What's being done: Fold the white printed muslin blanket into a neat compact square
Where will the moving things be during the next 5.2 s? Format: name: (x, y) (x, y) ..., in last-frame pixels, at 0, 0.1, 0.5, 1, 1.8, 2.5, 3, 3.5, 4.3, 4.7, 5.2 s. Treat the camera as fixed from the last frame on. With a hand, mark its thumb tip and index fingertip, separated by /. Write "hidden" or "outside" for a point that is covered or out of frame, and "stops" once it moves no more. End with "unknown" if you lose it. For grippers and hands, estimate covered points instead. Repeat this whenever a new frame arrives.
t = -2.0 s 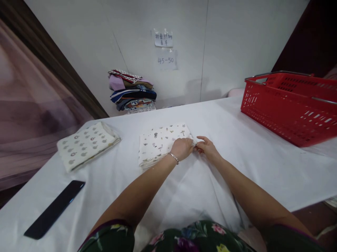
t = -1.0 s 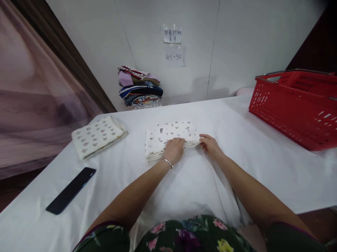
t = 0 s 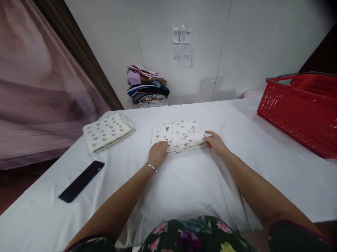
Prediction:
white printed muslin blanket: (178, 136) (179, 138) (178, 138) (175, 140) (174, 141) (174, 141) (176, 140) (194, 150) (199, 149) (191, 147) (191, 148)
left hand: (165, 152)/(169, 146) (164, 154)/(169, 147) (155, 157)/(157, 150) (149, 157)/(150, 152) (156, 153)/(152, 158) (155, 153)/(152, 153) (157, 150)/(152, 148) (192, 187)/(185, 171) (169, 154)/(172, 145) (160, 155)/(164, 147) (187, 158)/(190, 146)
right hand: (204, 140)/(205, 133) (204, 142)/(206, 136) (203, 144)/(205, 141) (204, 145)/(208, 147) (205, 145)/(206, 146) (204, 145)/(206, 145) (204, 144)/(205, 142) (220, 131)/(222, 122) (224, 132)/(224, 125) (217, 131)/(216, 125) (217, 131)/(216, 126)

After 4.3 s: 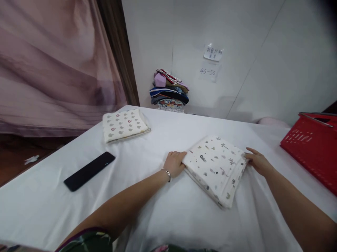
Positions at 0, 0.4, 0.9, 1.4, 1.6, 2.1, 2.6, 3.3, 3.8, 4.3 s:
white printed muslin blanket: (216, 168) (208, 164) (207, 164) (205, 165) (205, 165) (208, 165) (206, 163) (195, 147) stops
left hand: (183, 164)/(187, 155) (173, 163)/(178, 154) (204, 175)/(209, 163) (206, 182)/(208, 167) (206, 182)/(208, 167) (200, 162)/(200, 155) (186, 149)/(181, 148) (185, 156)/(184, 148) (193, 168)/(196, 156) (219, 165)/(218, 157)
right hand: (244, 156)/(244, 148) (236, 153)/(235, 145) (237, 153)/(235, 146) (204, 145)/(204, 137) (204, 146)/(204, 138) (227, 146)/(228, 146) (225, 152)/(228, 152) (216, 151)/(216, 152) (228, 155)/(226, 157) (227, 167)/(227, 168)

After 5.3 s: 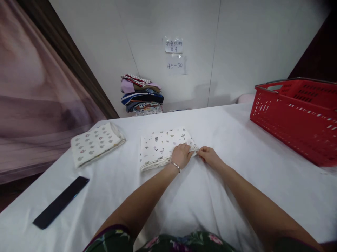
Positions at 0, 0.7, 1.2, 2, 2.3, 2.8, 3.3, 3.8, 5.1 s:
left hand: (192, 151)/(189, 150) (189, 146)/(187, 143) (190, 147)/(189, 143) (192, 151)/(192, 148) (193, 152)/(194, 149) (185, 155)/(189, 151) (147, 165)/(152, 157) (142, 170)/(146, 159) (147, 160)/(142, 158)
right hand: (196, 152)/(200, 155) (199, 150)/(201, 154) (197, 151)/(200, 153) (197, 150)/(199, 148) (197, 145)/(198, 145) (196, 148)/(198, 146) (195, 149)/(198, 147) (195, 152)/(197, 148) (192, 149)/(197, 144)

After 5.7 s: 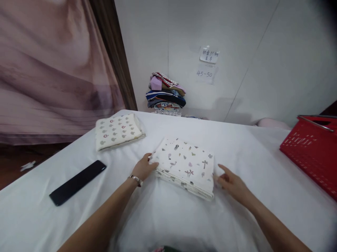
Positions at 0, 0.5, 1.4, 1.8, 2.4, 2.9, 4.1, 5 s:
white printed muslin blanket: (186, 165) (188, 166) (185, 166) (181, 157) (180, 153) (180, 154) (181, 156) (182, 156)
left hand: (157, 163)/(151, 154) (169, 165)/(166, 155) (160, 150)/(156, 149) (170, 134)/(168, 129) (176, 178)/(179, 167) (176, 180)/(179, 169) (161, 144)/(161, 144) (160, 139)/(159, 142)
right hand: (215, 176)/(217, 166) (198, 157)/(202, 149) (202, 155)/(205, 155) (202, 159)/(205, 165) (207, 173)/(203, 164) (209, 173)/(202, 167) (191, 152)/(190, 148) (192, 150)/(191, 146)

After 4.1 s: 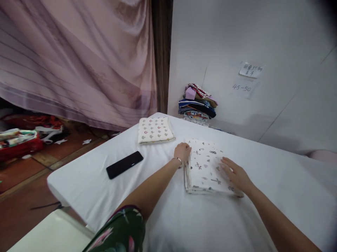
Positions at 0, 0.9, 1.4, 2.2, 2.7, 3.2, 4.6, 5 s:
right hand: (222, 166)/(219, 162) (221, 164)/(219, 159) (221, 164)/(219, 159) (221, 164)/(219, 160) (221, 164)/(220, 159) (222, 164)/(220, 160) (196, 185)/(193, 187) (195, 187)/(192, 189)

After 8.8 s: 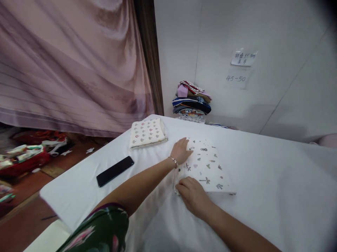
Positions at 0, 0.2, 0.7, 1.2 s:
left hand: (190, 152)/(188, 141) (193, 160)/(187, 149) (191, 159)/(186, 149) (191, 159)/(184, 150)
right hand: (181, 191)/(176, 191) (180, 198)/(177, 194) (199, 174)/(201, 163) (200, 153)/(204, 145)

